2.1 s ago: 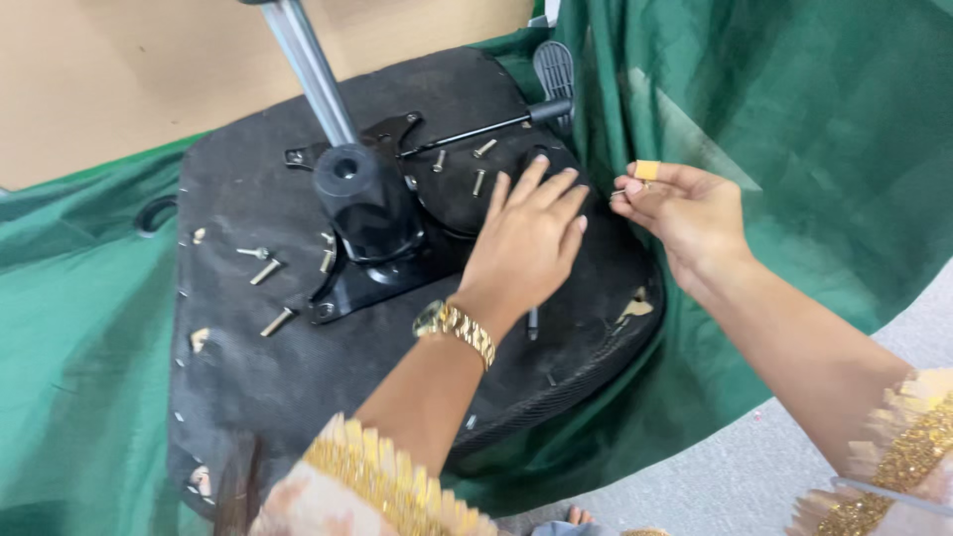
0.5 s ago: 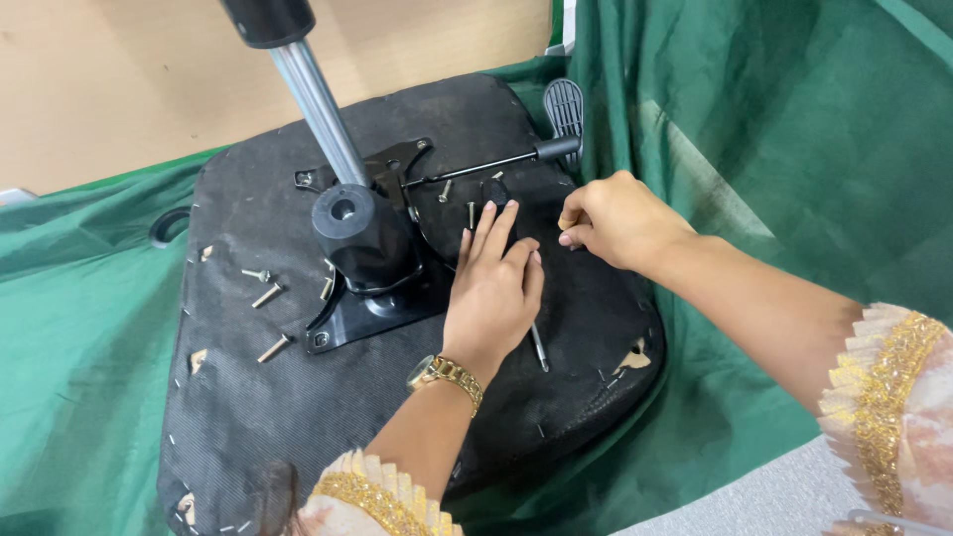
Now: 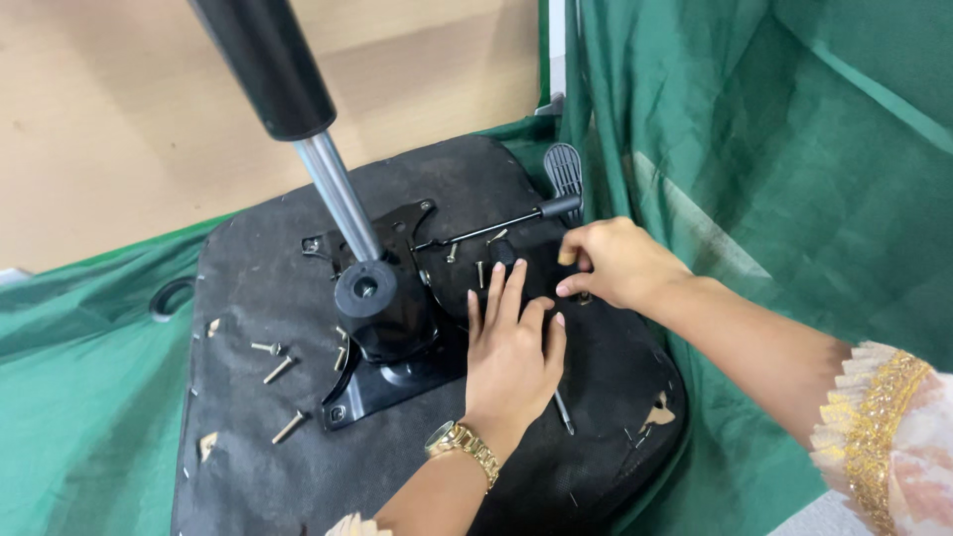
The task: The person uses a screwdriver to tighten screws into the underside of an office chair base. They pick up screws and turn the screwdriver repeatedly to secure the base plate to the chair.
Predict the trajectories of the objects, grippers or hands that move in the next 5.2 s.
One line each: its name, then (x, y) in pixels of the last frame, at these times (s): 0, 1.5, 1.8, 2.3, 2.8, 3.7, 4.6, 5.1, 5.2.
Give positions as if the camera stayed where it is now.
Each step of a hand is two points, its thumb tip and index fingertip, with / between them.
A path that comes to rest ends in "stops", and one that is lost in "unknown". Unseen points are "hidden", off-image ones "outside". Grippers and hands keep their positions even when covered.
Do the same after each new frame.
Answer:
black-handled screwdriver: (558, 399) (589, 254) (639, 136) (650, 146) (632, 163) (631, 143) (626, 168) (638, 166) (633, 164)
silver screw: (584, 296) (605, 290) (605, 290) (607, 286) (609, 283) (614, 278) hidden hidden hidden
left hand: (558, 322)/(547, 304) (602, 210)/(558, 170) (570, 281)/(562, 244) (613, 278)/(595, 272) (619, 283)/(599, 272) (619, 281)/(603, 282) (608, 293)/(589, 285) stops
right hand: (560, 294)/(578, 268) (598, 167)/(581, 188) (636, 63)/(635, 52) (635, 86)/(649, 43) (602, 127)/(611, 67) (597, 123)/(619, 57) (583, 142)/(586, 72) (595, 128)/(609, 63) (593, 133)/(607, 65)

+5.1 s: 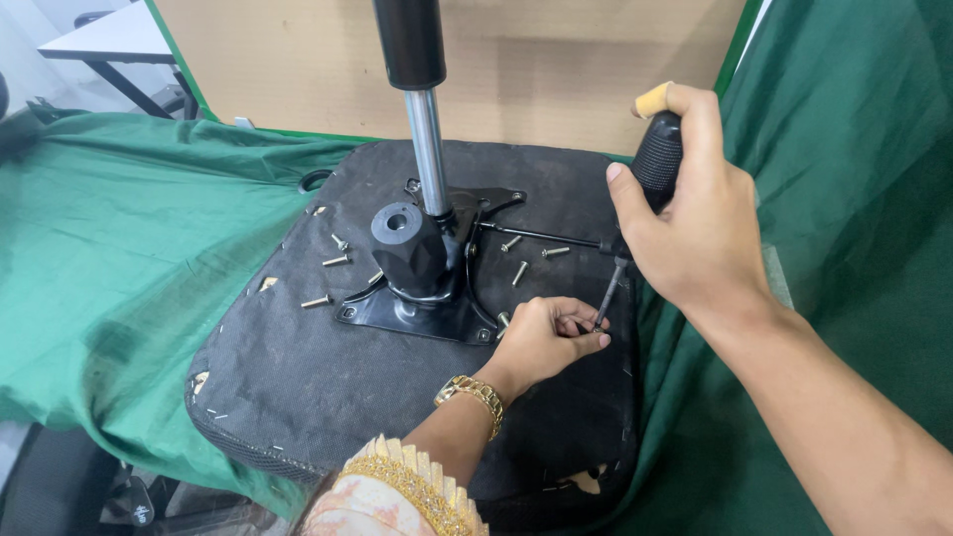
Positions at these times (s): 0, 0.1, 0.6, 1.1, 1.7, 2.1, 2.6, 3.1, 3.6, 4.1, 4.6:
black-handled screwdriver: (634, 220) (631, 217) (620, 222) (617, 223) (602, 218) (618, 216) (620, 224) (623, 227) (632, 231) (617, 229) (614, 228)
right hand: (613, 168)/(649, 107) (609, 172)/(645, 109) (587, 190)/(619, 118) (581, 183)/(619, 108) (565, 170)/(598, 111) (573, 158)/(624, 113) (582, 166)/(628, 126) (596, 171)/(646, 121) (609, 189)/(652, 140) (601, 192)/(633, 128) (604, 162)/(635, 120)

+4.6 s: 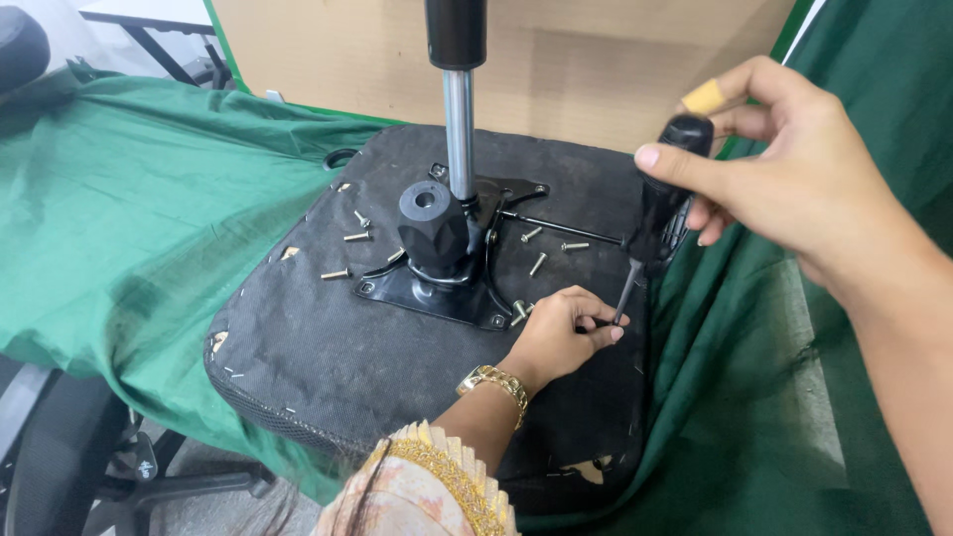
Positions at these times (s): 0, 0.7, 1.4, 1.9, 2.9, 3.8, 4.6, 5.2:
right hand: (654, 154)/(687, 117) (660, 164)/(682, 109) (653, 160)/(653, 118) (654, 172)/(644, 123) (666, 183)/(687, 128) (666, 186)/(703, 138) (676, 173)/(666, 119) (669, 176)/(669, 123)

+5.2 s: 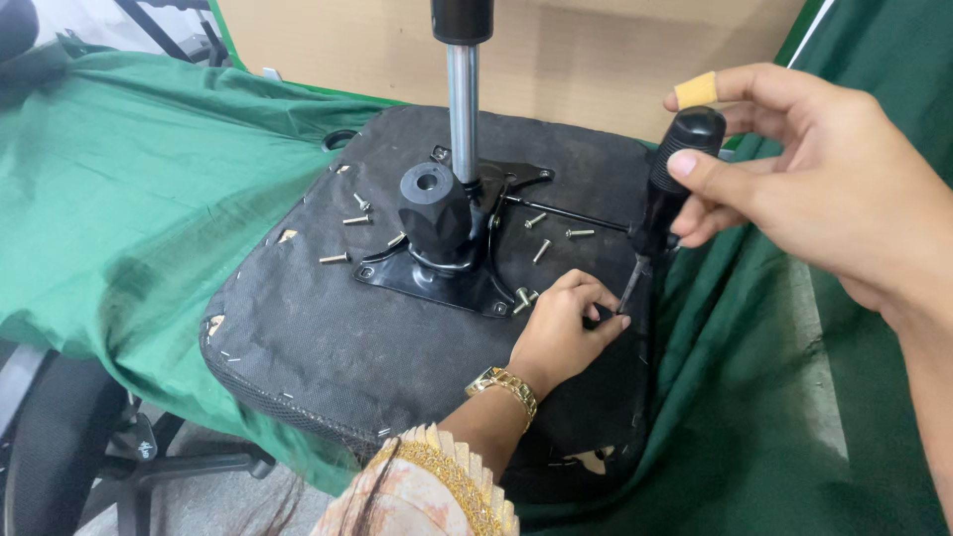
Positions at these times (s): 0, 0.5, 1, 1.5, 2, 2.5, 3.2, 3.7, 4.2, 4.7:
right hand: (677, 163)/(679, 106) (677, 150)/(672, 99) (665, 163)/(657, 103) (668, 169)/(666, 126) (678, 174)/(698, 122) (683, 168)/(711, 120) (671, 159)/(720, 107) (676, 154)/(697, 117) (682, 144)/(674, 96) (678, 152)/(675, 103)

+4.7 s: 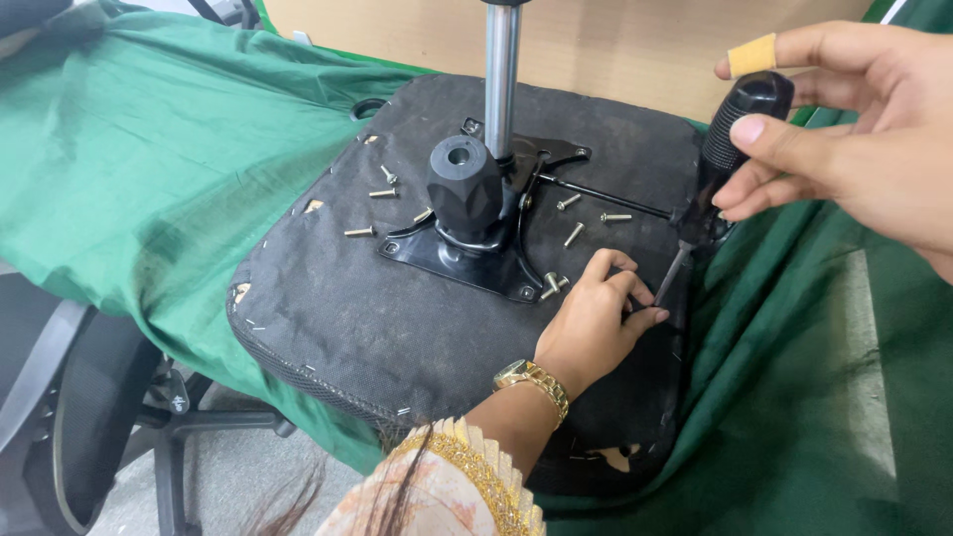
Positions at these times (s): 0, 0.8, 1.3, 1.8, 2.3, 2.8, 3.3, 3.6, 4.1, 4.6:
black-handled screwdriver: (709, 195) (708, 213) (714, 217) (727, 204) (718, 214) (716, 216) (710, 220) (707, 219) (708, 223) (715, 221)
left hand: (663, 318)/(648, 302) (664, 322)/(664, 308) (665, 323)/(658, 305) (686, 274)/(679, 184) (777, 198)/(741, 178) (781, 199)/(757, 141) (774, 210)/(741, 182) (759, 189)/(726, 134) (755, 188)/(730, 117) (771, 187)/(748, 103)
right hand: (736, 128)/(736, 70) (698, 158)/(754, 111) (721, 157)/(751, 102) (748, 141)/(753, 80) (756, 133)/(758, 85) (742, 152)/(744, 92) (722, 140)/(735, 101) (731, 137)/(740, 98) (736, 153)/(761, 95) (753, 149)/(765, 87)

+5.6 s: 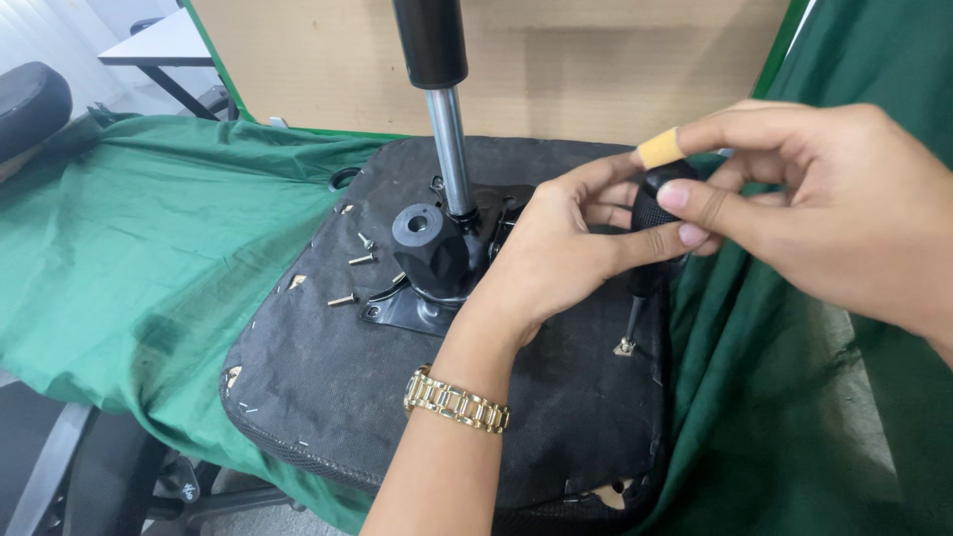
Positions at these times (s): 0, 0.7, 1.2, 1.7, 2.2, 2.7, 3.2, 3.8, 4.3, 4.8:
left hand: (687, 239)/(662, 170) (698, 244)/(674, 180) (706, 242)/(685, 217) (679, 242)/(679, 201) (663, 234)/(638, 188) (669, 239)/(643, 197) (690, 232)/(649, 152) (711, 240)/(700, 189) (712, 245)/(696, 213) (711, 241)/(696, 200)
right hand: (659, 194)/(659, 148) (676, 214)/(705, 163) (667, 200)/(689, 144) (656, 200)/(666, 138) (660, 190)/(658, 146) (657, 188)/(656, 141) (673, 197)/(684, 141) (678, 199)/(717, 141) (673, 204)/(711, 140) (666, 200)/(711, 144)

